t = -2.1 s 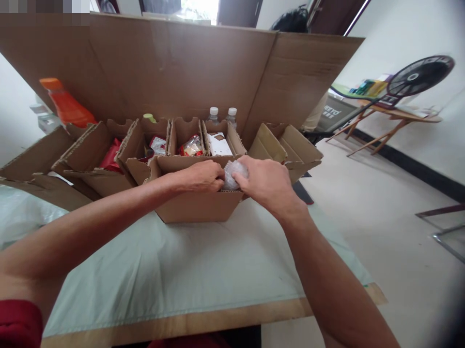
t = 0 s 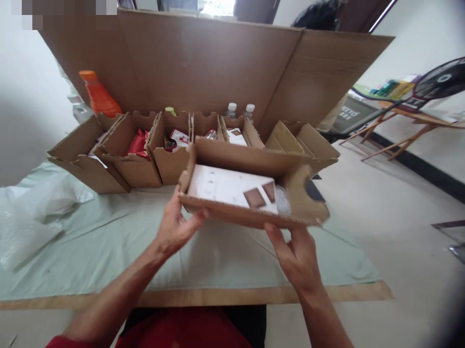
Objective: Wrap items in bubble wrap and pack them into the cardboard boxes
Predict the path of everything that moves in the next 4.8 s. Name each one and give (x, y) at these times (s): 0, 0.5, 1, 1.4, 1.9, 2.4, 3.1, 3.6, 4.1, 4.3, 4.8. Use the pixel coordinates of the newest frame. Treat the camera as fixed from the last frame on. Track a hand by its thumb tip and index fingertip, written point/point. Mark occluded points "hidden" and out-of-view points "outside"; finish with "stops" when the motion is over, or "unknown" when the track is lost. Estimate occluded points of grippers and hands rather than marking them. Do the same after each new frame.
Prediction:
rolled bubble wrap: (283, 201) (269, 219) (333, 251) (338, 245) (324, 222) (312, 218) (276, 167) hidden hidden hidden hidden
open cardboard box with white carton: (247, 191) (235, 208) (313, 229) (318, 225) (314, 197) (308, 191) (289, 157) (279, 148) stops
open cardboard box with white carton: (238, 133) (238, 133) (238, 133) (238, 133) (238, 133) (238, 133) (238, 133) (238, 133) (238, 133) (238, 133) (241, 153)
left hand: (200, 210)/(189, 187) (199, 219)/(189, 207) (258, 216)/(256, 193) (249, 217)/(247, 210) (272, 235)/(264, 204) (267, 233)/(263, 202) (264, 234)/(267, 207) (264, 231)/(266, 206) (263, 235)/(266, 210) (252, 253)/(261, 229) (231, 267)/(241, 254)
right hand: (261, 222)/(260, 212) (260, 234)/(265, 212) (296, 270)/(308, 267) (305, 267)/(308, 265) unknown

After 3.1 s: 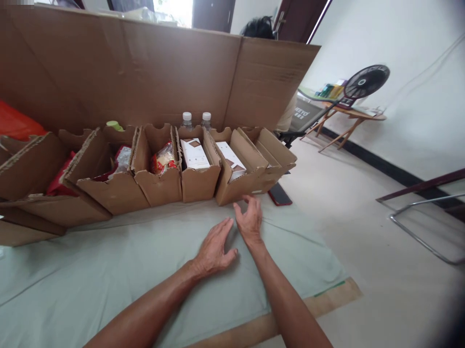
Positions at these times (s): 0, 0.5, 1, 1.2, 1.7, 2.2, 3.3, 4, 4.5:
open cardboard box with white carton: (240, 167) (227, 160) stops
open cardboard box with white carton: (198, 164) (198, 164) (198, 164) (198, 164) (195, 166) (236, 260) (202, 201) (212, 200) (211, 201)
left hand: (232, 251)/(233, 219) (231, 247)/(232, 218) (230, 253)/(232, 222) (220, 279)/(227, 248) (195, 306)/(206, 286) (168, 268)/(168, 243) (163, 235)/(164, 217) (171, 242)/(170, 216) (168, 240)/(169, 220)
right hand: (235, 202)/(241, 195) (230, 203)/(230, 193) (229, 198)/(228, 190) (207, 182)/(209, 162) (199, 180)/(194, 179) (302, 329)/(303, 298) (222, 227)/(225, 220) (231, 228)/(233, 222) (229, 227)/(231, 222)

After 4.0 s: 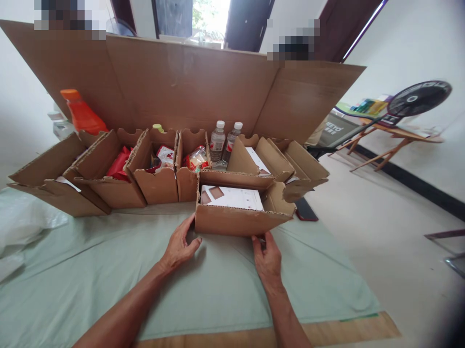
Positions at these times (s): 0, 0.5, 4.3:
left hand: (197, 239)/(197, 214) (195, 236)/(197, 218) outside
right hand: (255, 236)/(256, 230) (253, 234)/(254, 230) (174, 285)/(175, 280)

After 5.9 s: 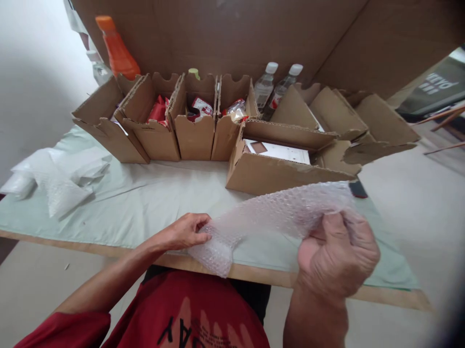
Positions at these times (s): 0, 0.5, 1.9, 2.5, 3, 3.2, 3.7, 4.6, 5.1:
bubble wrap strip: (269, 215) (271, 223) (238, 222) (239, 220) (235, 221) (238, 221) (235, 219) (234, 228) (193, 222)
left hand: (208, 237)/(208, 235) (199, 221)/(194, 221) (190, 203)/(192, 190) (202, 236)/(208, 221) (208, 248)/(216, 234) (194, 238)/(203, 231) (212, 230)/(219, 221) (196, 219)/(200, 208) (166, 233)/(173, 221)
right hand: (324, 210)/(334, 206) (353, 230)/(363, 227) (261, 228)/(261, 217) (278, 236)/(279, 225) (233, 241)/(228, 230) (279, 247)/(275, 238) (257, 225)/(256, 214) (288, 226)/(288, 220) (217, 175)/(206, 166)

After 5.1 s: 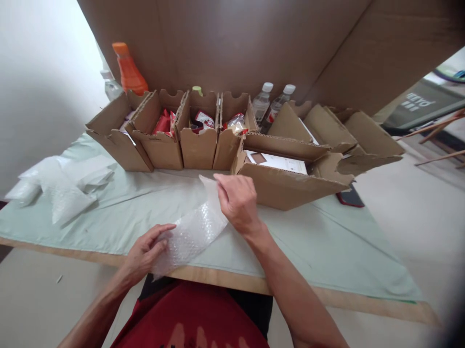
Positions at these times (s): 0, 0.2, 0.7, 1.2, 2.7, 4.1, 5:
bubble wrap strip: (196, 230) (204, 225) (212, 226) (211, 221) (211, 211) (211, 210) (212, 206)
left hand: (169, 241)/(175, 229) (182, 244)/(187, 242) (198, 250)/(200, 250) (188, 238)/(190, 234) (192, 235)/(195, 226) (196, 246)/(202, 235) (198, 227)/(201, 224)
right hand: (220, 184)/(210, 175) (203, 164)/(196, 158) (232, 235)/(223, 221) (238, 247)/(224, 231) (211, 256)/(206, 248) (215, 241)/(211, 246) (216, 242)/(209, 234)

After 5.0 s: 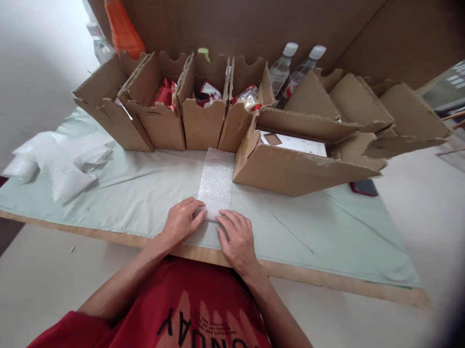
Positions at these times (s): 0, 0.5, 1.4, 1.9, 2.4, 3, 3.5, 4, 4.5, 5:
bubble wrap strip: (216, 189) (215, 188) (215, 198) (215, 198) (218, 198) (222, 206) (223, 208) (215, 215) (225, 219) (247, 222)
left hand: (202, 210)/(204, 207) (199, 214)/(203, 206) (204, 219)/(209, 211) (203, 211)/(208, 199) (206, 204)/(210, 194) (210, 210)/(214, 202) (205, 209)/(197, 188) (220, 215)/(219, 205) (230, 234)/(230, 215) (229, 223)/(235, 226)
right hand: (220, 226)/(213, 217) (220, 217)/(212, 211) (220, 219)/(215, 215) (219, 217)/(217, 211) (219, 217)/(218, 208) (220, 220)/(221, 208) (230, 212)/(229, 205) (228, 219)/(225, 213) (228, 221)/(229, 218) (259, 223)/(263, 214)

